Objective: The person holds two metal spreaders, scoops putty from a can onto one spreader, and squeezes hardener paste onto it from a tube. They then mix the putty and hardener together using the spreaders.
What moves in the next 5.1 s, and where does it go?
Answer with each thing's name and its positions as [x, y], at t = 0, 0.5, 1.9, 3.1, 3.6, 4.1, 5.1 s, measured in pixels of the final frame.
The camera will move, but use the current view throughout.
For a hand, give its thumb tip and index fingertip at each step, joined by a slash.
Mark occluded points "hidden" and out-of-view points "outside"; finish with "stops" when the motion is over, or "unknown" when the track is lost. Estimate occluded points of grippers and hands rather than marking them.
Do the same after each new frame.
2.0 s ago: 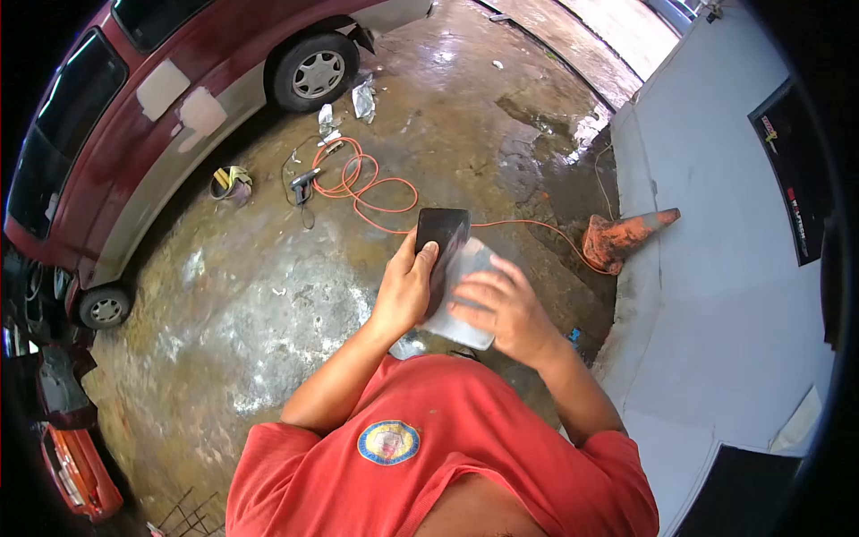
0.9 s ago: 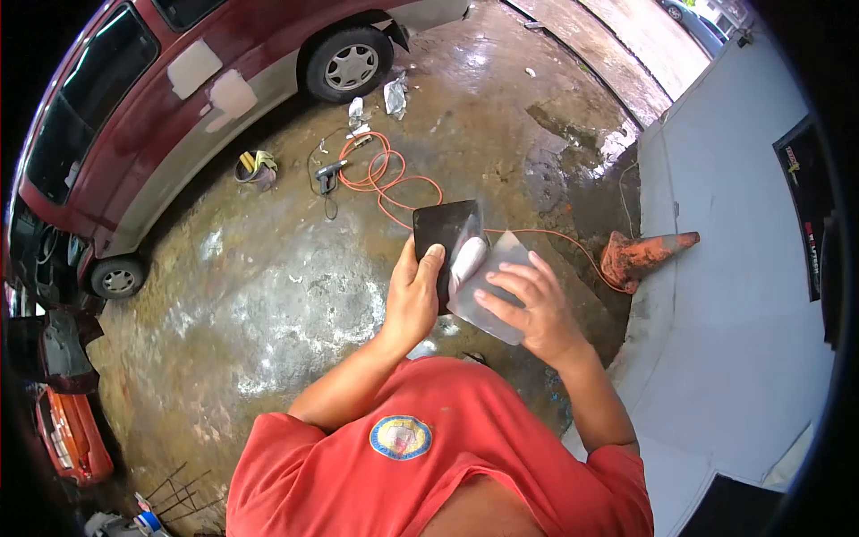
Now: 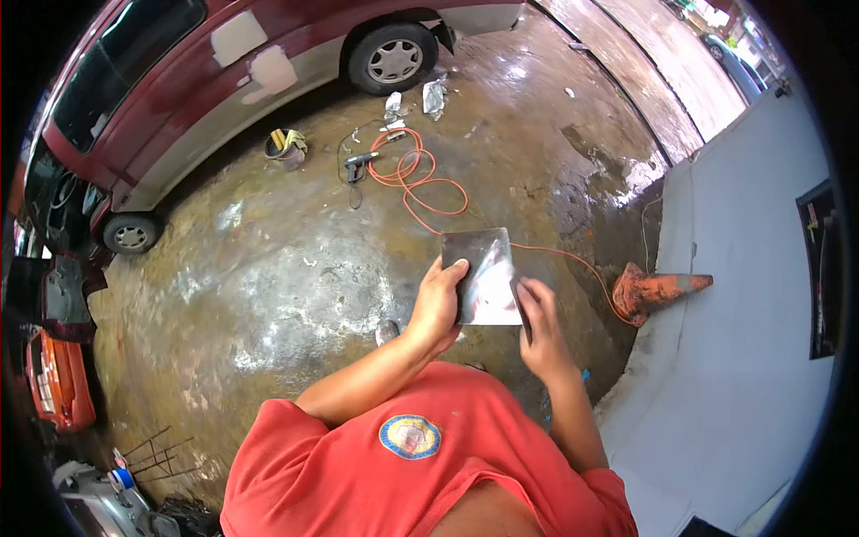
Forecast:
metal putty spreader: [479, 277] [482, 269] [485, 279] [485, 286] [489, 280] [494, 241] [486, 281]
metal putty spreader: [521, 306] [519, 305] [531, 300] [544, 299] [550, 293] [495, 324] [544, 295]
left hand: [466, 262]/[473, 252] [470, 257]/[477, 241] [472, 263]/[480, 251] [471, 268]/[479, 258] [485, 265]/[489, 251] [487, 241]/[484, 222] [477, 265]/[486, 254]
right hand: [520, 323]/[514, 291] [531, 332]/[511, 315] [545, 325]/[527, 306] [557, 315]/[540, 288] [555, 311]/[535, 292] [507, 345]/[489, 326] [554, 315]/[532, 299]

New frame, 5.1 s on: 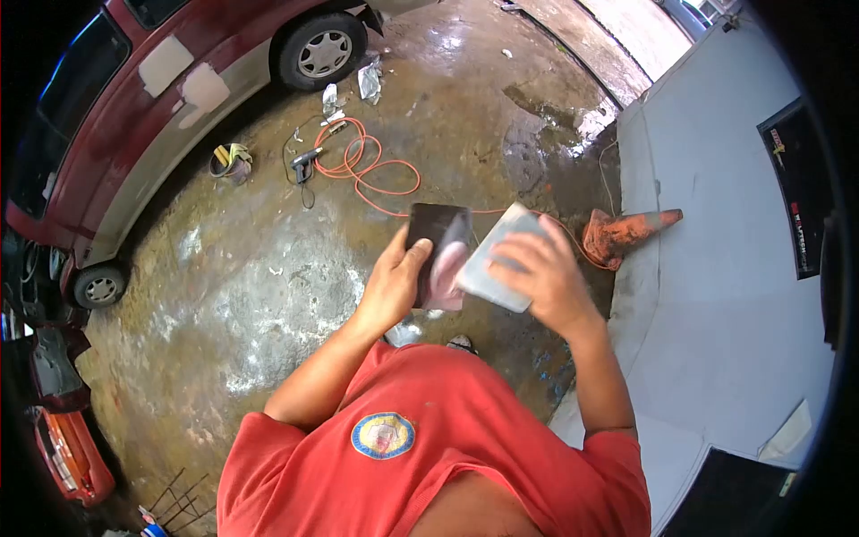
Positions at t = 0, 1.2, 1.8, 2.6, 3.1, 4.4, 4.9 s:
metal putty spreader: [439, 255] [381, 236] [302, 202] [334, 161] [364, 72] [352, 63] [369, 61]
metal putty spreader: [503, 258] [445, 239] [319, 232] [360, 172] [454, 129] [386, 34] [416, 82]
left hand: [426, 241]/[434, 227] [359, 229]/[369, 216] [290, 197]/[301, 167] [322, 150]/[335, 150] [335, 62]/[354, 69] [341, 50]/[356, 57] [356, 47]/[366, 54]
right hand: [518, 277]/[491, 265] [457, 260]/[426, 240] [330, 255]/[310, 240] [358, 197]/[346, 158] [464, 142]/[458, 127] [396, 24]/[401, 24] [424, 71]/[425, 68]

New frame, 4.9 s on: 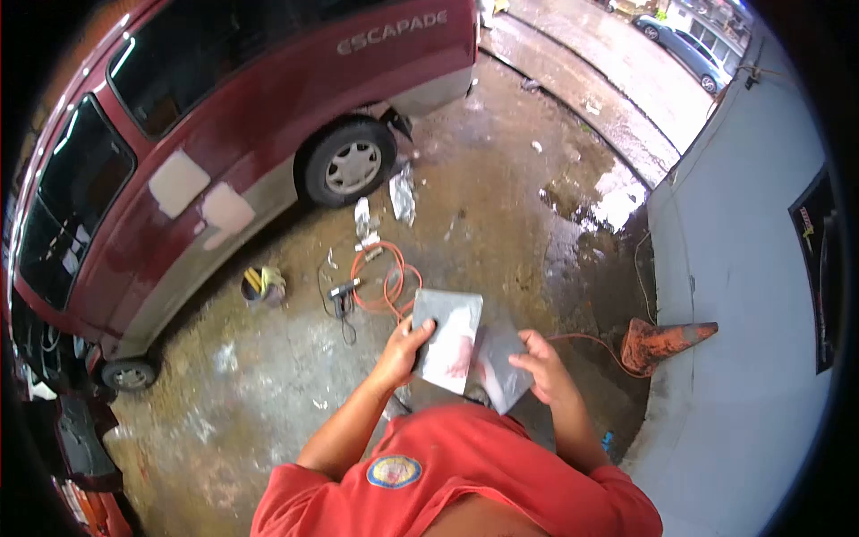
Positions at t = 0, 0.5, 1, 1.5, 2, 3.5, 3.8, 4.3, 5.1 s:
metal putty spreader: [447, 340] [448, 317] [429, 325] [435, 311] [418, 307] [406, 298] [422, 328] [411, 319] [403, 319]
metal putty spreader: [502, 368] [509, 333] [500, 322] [459, 338] [462, 346] [452, 342] [474, 320] [464, 327] [441, 337]
left hand: [430, 322]/[439, 313] [428, 309]/[438, 301] [410, 314]/[419, 304] [427, 304]/[427, 288] [400, 298]/[409, 288] [393, 294]/[395, 280] [402, 319]/[410, 311] [400, 310]/[408, 298] [384, 306]/[394, 296]
right hand: [512, 356]/[510, 338] [511, 354]/[516, 322] [517, 340]/[496, 316] [469, 357]/[445, 345] [452, 384]/[450, 351] [461, 373]/[440, 351] [493, 338]/[470, 317] [481, 339]/[453, 330] [444, 351]/[423, 328]

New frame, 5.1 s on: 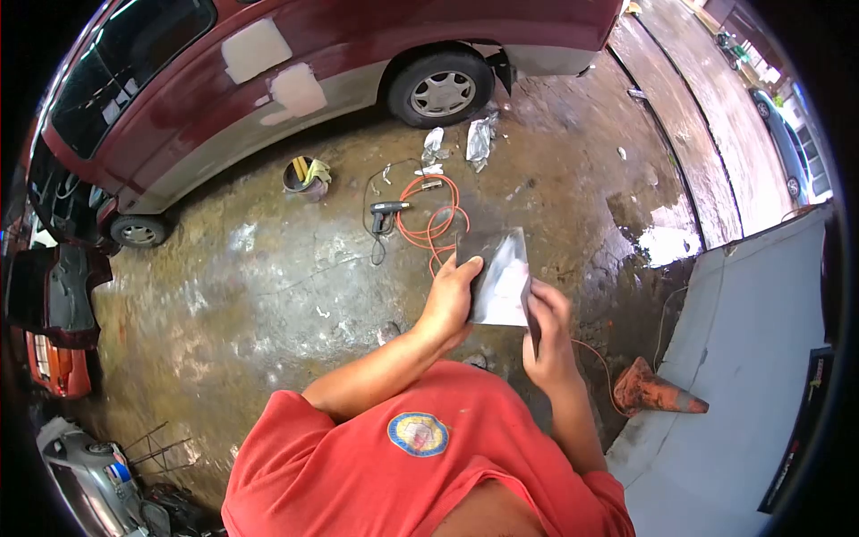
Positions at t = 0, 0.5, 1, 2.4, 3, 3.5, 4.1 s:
metal putty spreader: [530, 315] [539, 296] [498, 325] [515, 345] [514, 314] [524, 343] [550, 307]
left hand: [481, 258]/[490, 249] [475, 257]/[484, 245] [492, 255]/[494, 217] [464, 263]/[475, 256] [487, 275]/[485, 255] [472, 258]/[481, 248] [470, 264]/[476, 250]
right hand: [521, 329]/[522, 301] [542, 325]/[523, 306] [507, 349]/[490, 333] [509, 345]/[514, 328] [521, 338]/[499, 318] [498, 382]/[519, 355] [549, 334]/[530, 314]

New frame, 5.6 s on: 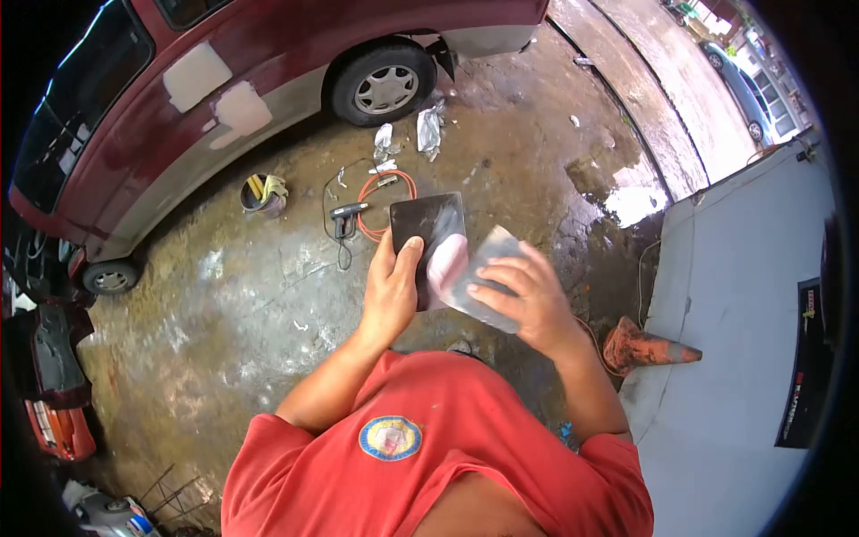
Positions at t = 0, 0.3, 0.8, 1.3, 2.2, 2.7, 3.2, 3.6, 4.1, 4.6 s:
metal putty spreader: [429, 251] [447, 241] [402, 248] [223, 286] [138, 234] [131, 170] [131, 140] [134, 130] [128, 107] [123, 104]
metal putty spreader: [489, 279] [469, 282] [436, 294] [453, 292] [297, 208] [179, 139] [174, 133] [160, 115] [133, 110] [171, 109]
left hand: [423, 240]/[431, 225] [436, 237]/[436, 204] [384, 237]/[393, 228] [198, 292]/[215, 275] [120, 246]/[131, 230] [120, 174]/[128, 170] [122, 142]/[130, 140] [126, 131]/[134, 128] [123, 112]/[128, 106] [113, 110]/[117, 105]
right hand: [500, 308]/[477, 293] [479, 312]/[456, 295] [437, 316]/[426, 291] [462, 302]/[453, 288] [304, 210]/[301, 205] [186, 138]/[179, 132] [175, 137]/[175, 129] [163, 121]/[158, 109] [133, 118]/[128, 113] [168, 113]/[173, 107]

